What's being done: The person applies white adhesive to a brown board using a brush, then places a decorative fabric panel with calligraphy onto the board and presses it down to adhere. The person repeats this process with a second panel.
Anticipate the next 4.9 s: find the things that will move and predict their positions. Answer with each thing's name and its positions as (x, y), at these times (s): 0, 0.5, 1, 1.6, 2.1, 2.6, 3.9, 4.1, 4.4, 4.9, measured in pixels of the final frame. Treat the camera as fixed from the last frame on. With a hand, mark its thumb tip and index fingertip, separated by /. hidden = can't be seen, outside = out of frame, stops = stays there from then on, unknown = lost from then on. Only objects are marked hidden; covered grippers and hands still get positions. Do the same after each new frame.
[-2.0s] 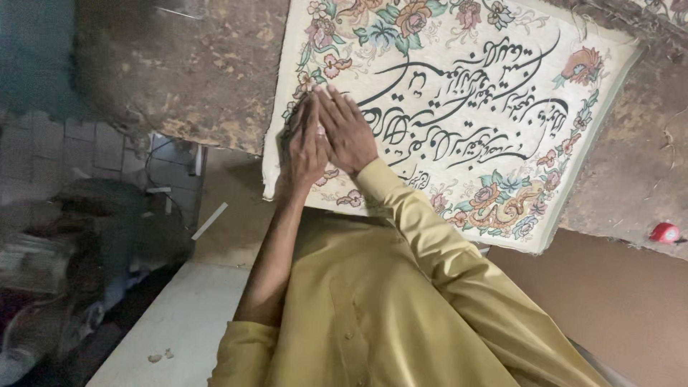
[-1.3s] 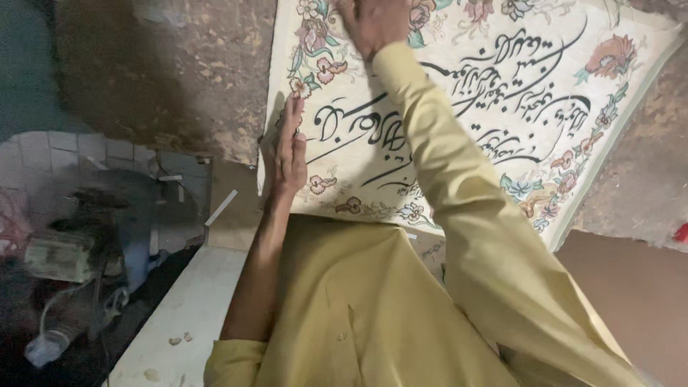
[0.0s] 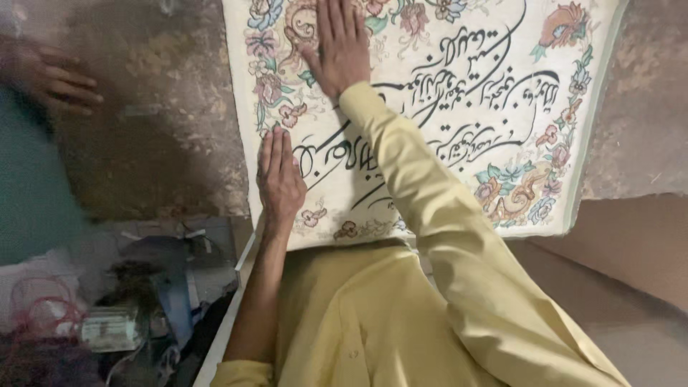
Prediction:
floral calligraphy fabric panel: (417, 102) (417, 109) (421, 104) (413, 125) (420, 120) (415, 120) (408, 125) (402, 124) (399, 126) (407, 121)
left hand: (293, 160)/(284, 134) (294, 153)/(286, 131) (305, 147)/(294, 122) (303, 143)/(293, 118) (306, 145)/(293, 119) (304, 145)/(292, 122) stops
right hand: (295, 43)/outside (330, 231)/(333, 197) (317, 24)/outside (347, 214)/(385, 184) (335, 90)/(368, 54) (360, 45)/(395, 30) (384, 60)/(428, 34) (393, 176)/(438, 154) (389, 199)/(434, 178) (409, 33)/outside

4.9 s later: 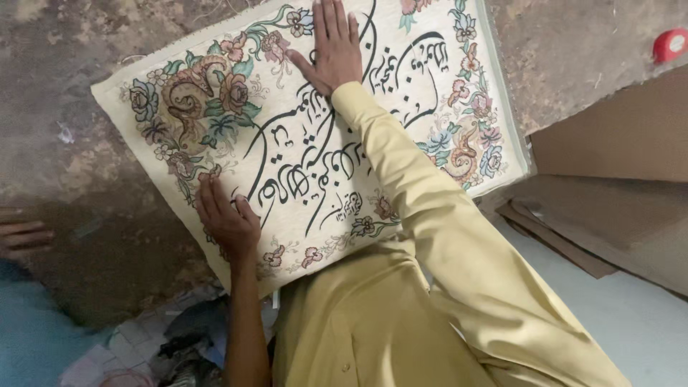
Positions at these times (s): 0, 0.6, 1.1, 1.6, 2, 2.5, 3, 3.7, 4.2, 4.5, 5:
left hand: (237, 195)/(214, 178) (233, 193)/(213, 175) (234, 194)/(212, 176) (232, 196)/(210, 179) (230, 196)/(208, 176) (321, 151)/(299, 122) (322, 160)/(300, 132) (323, 154)/(302, 126) (322, 158)/(301, 130) stops
right hand: (286, 51)/outside (386, 193)/(418, 161) (329, 108)/(351, 59) (336, 10)/outside (421, 198)/(457, 168) (348, 121)/(370, 77) outside (419, 164)/(459, 141) outside outside outside

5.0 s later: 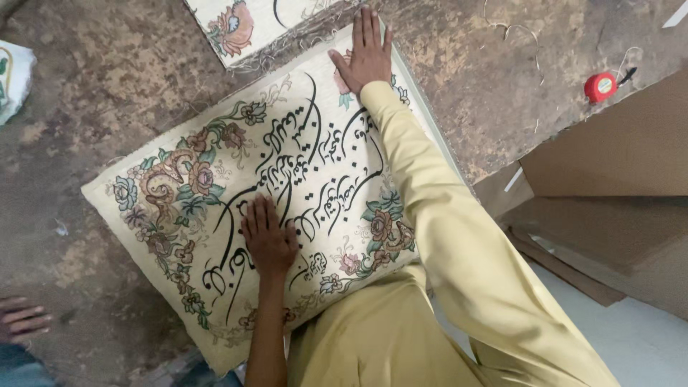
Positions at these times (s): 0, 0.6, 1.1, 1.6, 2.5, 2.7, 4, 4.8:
left hand: (288, 219)/(266, 197) (288, 216)/(267, 193) (291, 213)/(268, 190) (294, 208)/(269, 186) (252, 127)/(236, 107) (246, 130)/(231, 111) (141, 182)/(119, 178) (234, 145)/(214, 126)
right hand: (330, 53)/(359, 13) (435, 212)/(473, 193) (410, 215)/(436, 186) (455, 196)/(490, 183) (263, 135)/(252, 100) (261, 135)/(252, 99) (265, 132)/(260, 94) (276, 125)/(278, 85)

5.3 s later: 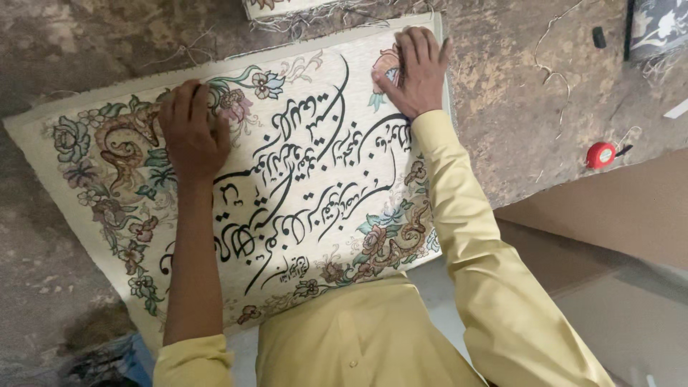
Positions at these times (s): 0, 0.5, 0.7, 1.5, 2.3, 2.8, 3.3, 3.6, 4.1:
floral calligraphy fabric panel: (274, 172) (274, 175) (278, 176) (272, 173) (273, 187) (267, 189) (273, 187) (273, 185) (276, 182)
left hand: (223, 114)/(204, 91) (222, 114)/(205, 88) (224, 113)/(205, 89) (307, 253)/(283, 242) (316, 241)/(284, 234) (314, 242)/(282, 235) (315, 239)/(283, 233) (320, 235)/(283, 230) (275, 269)/(249, 265)
right hand: (374, 77)/(400, 37) (387, 69)/(421, 32) (387, 67)/(424, 30) (357, 283)/(330, 257) (318, 146)/(284, 113) (345, 147)/(302, 115) unknown

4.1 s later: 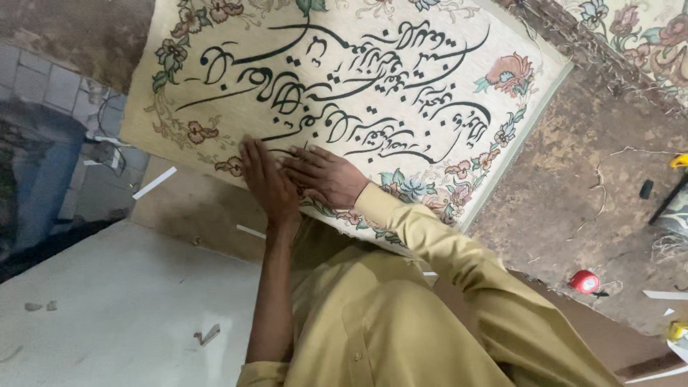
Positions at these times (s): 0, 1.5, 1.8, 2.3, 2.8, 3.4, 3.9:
floral calligraphy fabric panel: (339, 97) (336, 101) (340, 94) (339, 96) (339, 81) (337, 83) (328, 79)
left hand: (274, 164)/(256, 142) (271, 160)/(257, 137) (242, 130)/(217, 106) (242, 139)/(220, 115) (195, 134)/(174, 107) (207, 139)/(183, 110) (193, 138)/(173, 111)
right hand: (304, 200)/(285, 166) (354, 18)/outside (286, 161)/(273, 115) (331, 15)/outside (242, 138)/(232, 88) (280, 24)/outside outside

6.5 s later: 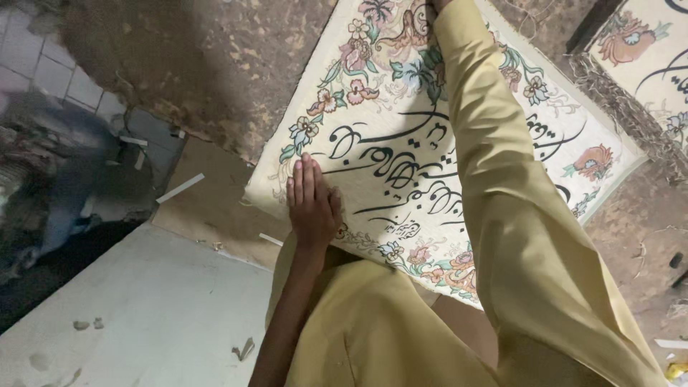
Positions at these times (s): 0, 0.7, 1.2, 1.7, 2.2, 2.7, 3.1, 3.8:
floral calligraphy fabric panel: (435, 151) (451, 154) (450, 161) (450, 163) (443, 169) (439, 172) (433, 167) (442, 171)
left hand: (335, 188)/(314, 163) (413, 50)/(424, 9) (396, 31)/outside (394, 12)/outside (377, 3)/outside outside outside outside

